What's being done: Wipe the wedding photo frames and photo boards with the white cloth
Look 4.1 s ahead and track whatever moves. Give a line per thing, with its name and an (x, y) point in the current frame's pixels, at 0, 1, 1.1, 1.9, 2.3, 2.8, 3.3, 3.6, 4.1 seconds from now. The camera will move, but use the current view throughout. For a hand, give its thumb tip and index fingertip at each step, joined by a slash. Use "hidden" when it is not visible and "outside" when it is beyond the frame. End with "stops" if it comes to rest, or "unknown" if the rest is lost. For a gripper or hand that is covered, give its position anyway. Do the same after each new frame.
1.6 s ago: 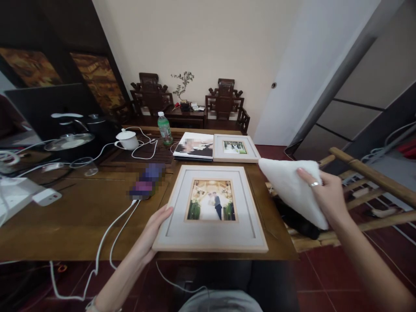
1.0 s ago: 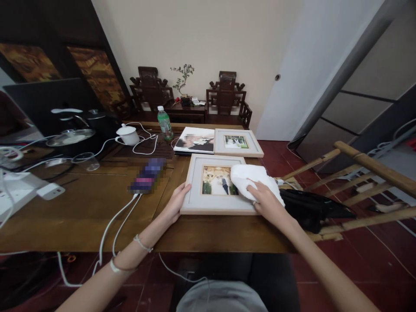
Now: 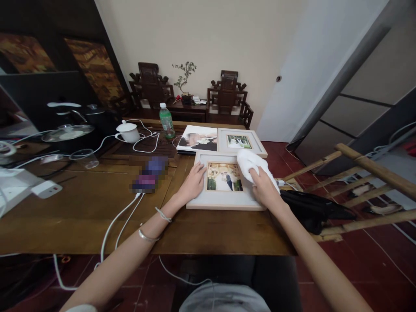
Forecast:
folded white cloth: (255, 169) (256, 160) (260, 167) (255, 163) (268, 192) (247, 155) (256, 192) (250, 182) (246, 161)
right hand: (259, 184)/(244, 172) (253, 170)/(244, 170) (257, 181)/(246, 179) (256, 177)/(244, 173) (273, 213)/(253, 207) (247, 166)/(236, 160) (258, 208)/(238, 204) (250, 200)/(232, 192) (243, 175)/(231, 172)

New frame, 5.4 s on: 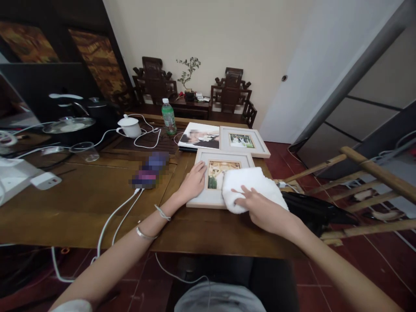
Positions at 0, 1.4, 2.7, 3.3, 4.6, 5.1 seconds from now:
folded white cloth: (251, 189) (223, 174) (233, 188) (273, 188) (261, 164) (271, 189)
left hand: (204, 175)/(209, 167) (205, 166)/(205, 158) (204, 171)/(209, 167) (206, 174)/(209, 168) stops
right hand: (255, 209)/(233, 205) (217, 189)/(207, 190) (220, 204)/(214, 204) (271, 208)/(256, 205) (262, 178)/(248, 175) (275, 211)/(258, 208)

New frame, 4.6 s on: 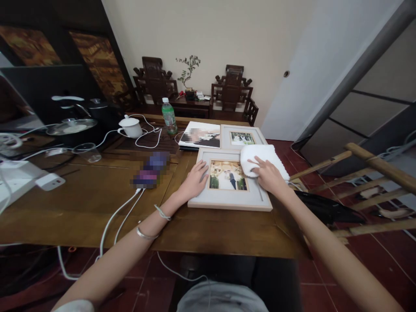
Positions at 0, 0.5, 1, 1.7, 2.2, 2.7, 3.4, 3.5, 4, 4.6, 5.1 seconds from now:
folded white cloth: (263, 162) (272, 187) (261, 162) (230, 149) (269, 173) (257, 176) (256, 187) (258, 199) (247, 152) (252, 199) (245, 154)
right hand: (264, 176)/(250, 174) (277, 210)/(259, 207) (261, 175)/(248, 169) (222, 160)/(216, 160) (271, 192)/(256, 191) (259, 195)/(241, 193) (258, 205)/(242, 204) (261, 217)/(241, 217) (245, 168)/(232, 161) (253, 218)/(231, 212) (239, 169)/(229, 164)

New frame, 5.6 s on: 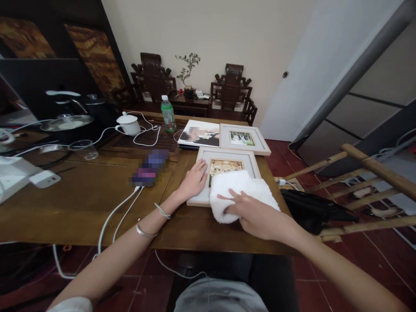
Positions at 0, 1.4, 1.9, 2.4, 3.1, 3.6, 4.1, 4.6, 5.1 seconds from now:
folded white cloth: (241, 196) (225, 154) (227, 183) (258, 191) (278, 192) (264, 159) (276, 193) (221, 188) (229, 148)
left hand: (206, 173)/(209, 165) (206, 166)/(206, 157) (205, 167)/(208, 160) (203, 173)/(209, 164) (204, 173)/(209, 165) (204, 173)/(209, 165) (204, 173)/(209, 165) (201, 164)/(206, 160) (209, 174)/(211, 164)
right hand: (245, 214)/(221, 214) (213, 168)/(208, 165) (221, 201)/(210, 199) (244, 208)/(234, 204) (269, 210)/(257, 207) (261, 173)/(249, 170) (273, 214)/(255, 207) (207, 209)/(201, 206) (220, 160)/(212, 156)

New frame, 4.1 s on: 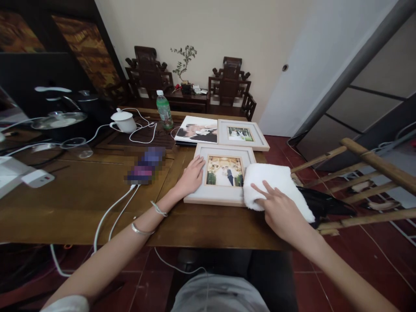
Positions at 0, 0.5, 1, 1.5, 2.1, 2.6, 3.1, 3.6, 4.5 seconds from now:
folded white cloth: (275, 189) (219, 184) (228, 144) (228, 144) (270, 175) (264, 166) (251, 170) (248, 164) (243, 177)
left hand: (202, 170)/(207, 162) (198, 160)/(204, 156) (207, 171)/(209, 160) (196, 177)/(211, 168) (199, 174)/(210, 165) (202, 170)/(207, 161) (197, 172)/(207, 163) (205, 172)/(207, 163) (206, 170)/(207, 161)
right hand: (272, 210)/(253, 204) (205, 206)/(199, 203) (218, 157)/(210, 152) (223, 156)/(216, 157) (273, 194)/(257, 194) (268, 182)/(250, 178) (247, 188)/(236, 184) (243, 180)/(230, 173) (245, 195)/(224, 190)

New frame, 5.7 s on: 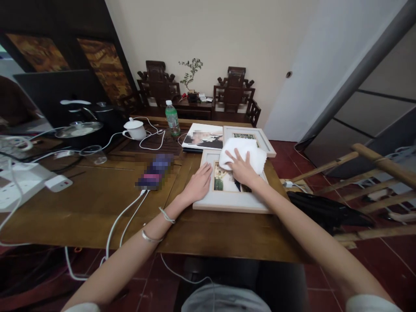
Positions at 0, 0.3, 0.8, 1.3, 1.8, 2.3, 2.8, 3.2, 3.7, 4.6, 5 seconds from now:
folded white cloth: (243, 156) (239, 170) (230, 173) (252, 152) (282, 184) (270, 163) (286, 193) (244, 193) (277, 192) (233, 152) (231, 150)
right hand: (237, 171)/(225, 166) (238, 186)/(223, 182) (221, 189)/(212, 187) (243, 163)/(237, 161) (275, 202)/(264, 202) (267, 176)/(256, 174) (279, 213)/(265, 210) (230, 211)/(224, 208) (275, 216)/(260, 215) (222, 166)/(217, 161) (226, 161)/(221, 161)

